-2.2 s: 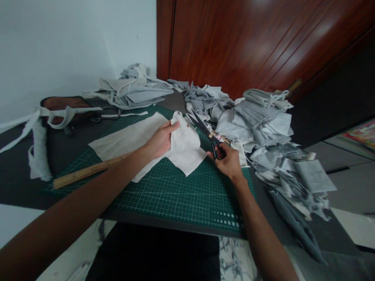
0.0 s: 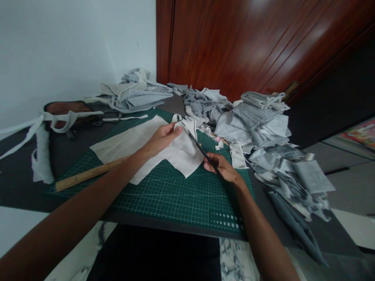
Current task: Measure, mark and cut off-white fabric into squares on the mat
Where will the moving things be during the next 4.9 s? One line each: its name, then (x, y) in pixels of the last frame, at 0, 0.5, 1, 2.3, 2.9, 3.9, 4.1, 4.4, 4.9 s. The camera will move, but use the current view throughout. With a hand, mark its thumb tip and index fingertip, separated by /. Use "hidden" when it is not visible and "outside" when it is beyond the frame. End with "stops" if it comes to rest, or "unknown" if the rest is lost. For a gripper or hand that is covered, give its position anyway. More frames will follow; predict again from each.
black tailor's scissors: (200, 148) (203, 150) (201, 151) (215, 142) (205, 151) (198, 152) (197, 151) (198, 150) (200, 149)
small off-white fabric piece: (184, 137) (187, 141) (187, 141) (179, 130) (174, 128) (173, 134) (173, 134) (173, 133) (170, 131)
left hand: (185, 128)/(186, 131) (188, 133)/(184, 142) (190, 137)/(185, 146) (173, 116)/(179, 118) (172, 113)/(177, 114) (177, 117)/(183, 118) (176, 117)/(183, 116) (174, 116)/(181, 115) (171, 111)/(178, 110)
right hand: (200, 167)/(208, 166) (210, 162)/(203, 170) (207, 162)/(198, 169) (218, 154)/(209, 158) (215, 164)/(206, 171) (206, 173)/(207, 174) (205, 173)/(206, 175) (204, 171)/(207, 172) (201, 169)/(207, 169)

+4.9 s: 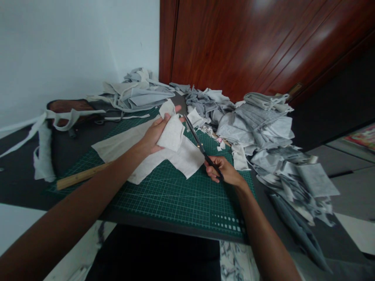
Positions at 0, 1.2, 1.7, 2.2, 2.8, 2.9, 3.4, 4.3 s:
black tailor's scissors: (202, 149) (218, 134) (253, 135) (246, 132) (240, 132) (236, 132) (201, 149) (202, 147)
small off-white fabric piece: (172, 131) (191, 171) (206, 148) (200, 150) (196, 150) (193, 144) (180, 127) (184, 133)
left hand: (173, 111)/(181, 109) (200, 170)/(194, 170) (201, 154)/(200, 148) (199, 144)/(198, 150) (197, 145)/(196, 144) (194, 139)/(192, 140) (180, 120)/(177, 123) (185, 127)/(179, 130)
right hand: (203, 170)/(209, 170) (200, 155)/(208, 155) (226, 142)/(231, 147) (218, 147)/(225, 149) (215, 148)/(221, 151) (217, 148)/(220, 152) (197, 168)/(201, 166) (201, 167)/(202, 167)

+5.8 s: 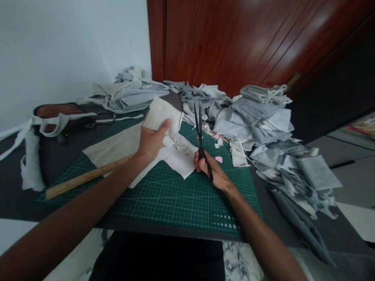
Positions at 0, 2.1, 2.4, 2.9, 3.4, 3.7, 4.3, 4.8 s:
black tailor's scissors: (201, 143) (191, 154) (189, 150) (187, 148) (188, 146) (189, 147) (193, 144) (198, 140)
small off-white fabric piece: (164, 118) hidden (161, 116) (157, 115) (156, 114) (158, 116) (169, 125) (172, 127)
right hand: (199, 159)/(195, 162) (197, 169)/(184, 180) (192, 170)/(186, 179) (189, 172)/(188, 179) (185, 175)/(191, 177) (187, 175)/(194, 176) (196, 167)/(196, 173) (192, 164)/(197, 168)

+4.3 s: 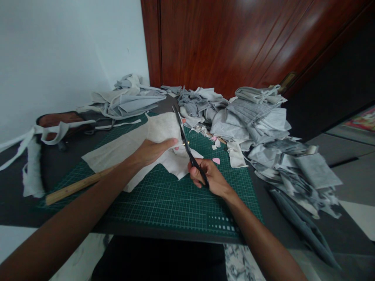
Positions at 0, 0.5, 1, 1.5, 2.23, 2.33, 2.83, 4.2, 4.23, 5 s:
black tailor's scissors: (187, 147) (193, 143) (213, 136) (215, 133) (240, 130) (236, 130) (212, 131) (205, 140) (205, 140) (230, 129)
small off-white fabric piece: (163, 130) (167, 131) (180, 140) (187, 148) (200, 160) (199, 160) (190, 155) (193, 160) (193, 160) (198, 153)
left hand: (181, 141)/(181, 117) (181, 141)/(183, 123) (178, 135)/(193, 143) (191, 154)/(199, 152) (192, 159)/(190, 156) (192, 161)/(190, 158) (183, 144)/(197, 153) (187, 155)/(181, 168) (187, 156)/(180, 167) (185, 146)/(197, 149)
right hand: (190, 170)/(192, 176) (187, 167)/(193, 171) (195, 152)/(201, 156) (194, 155)/(202, 154) (207, 150)/(215, 148) (205, 151)/(213, 149) (197, 158)/(204, 155) (198, 151)/(204, 164) (200, 150)/(205, 164) (206, 148)/(214, 148)

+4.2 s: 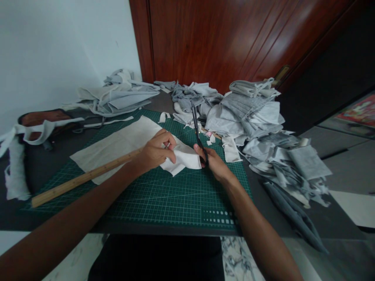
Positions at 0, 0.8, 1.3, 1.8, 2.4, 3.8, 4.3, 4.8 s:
black tailor's scissors: (198, 136) (222, 124) (203, 129) (185, 141) (183, 142) (182, 146) stops
small off-white fabric piece: (186, 156) (191, 149) (186, 155) (172, 141) (156, 125) (155, 126) (161, 132) (160, 131)
left hand: (179, 152)/(173, 164) (177, 143)/(190, 145) (192, 152)/(192, 153) unknown
right hand: (192, 146)/(199, 161) (199, 144)/(208, 144) (190, 149)/(198, 150) (184, 163)/(194, 159) (182, 164)/(195, 162) (182, 168)/(190, 168) stops

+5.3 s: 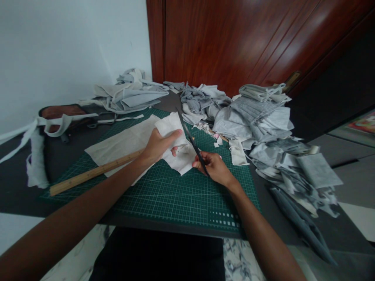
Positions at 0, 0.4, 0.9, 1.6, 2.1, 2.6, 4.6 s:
black tailor's scissors: (193, 143) (202, 135) (217, 130) (194, 138) (205, 131) (220, 128) (192, 141)
small off-white fabric piece: (171, 130) (175, 134) (191, 148) (192, 174) (189, 171) (186, 145) (166, 125)
left hand: (184, 131)/(178, 132) (168, 120)/(183, 130) (192, 142)/(199, 145) (198, 164)/(196, 157) (193, 166)/(193, 164) (189, 142)/(188, 139) (174, 120)/(173, 122)
right hand: (189, 165)/(198, 167) (196, 155)/(201, 159) (197, 150)/(207, 150) (189, 165)/(194, 158) (193, 157)/(198, 150) (207, 145)/(208, 146) (190, 161)/(200, 155)

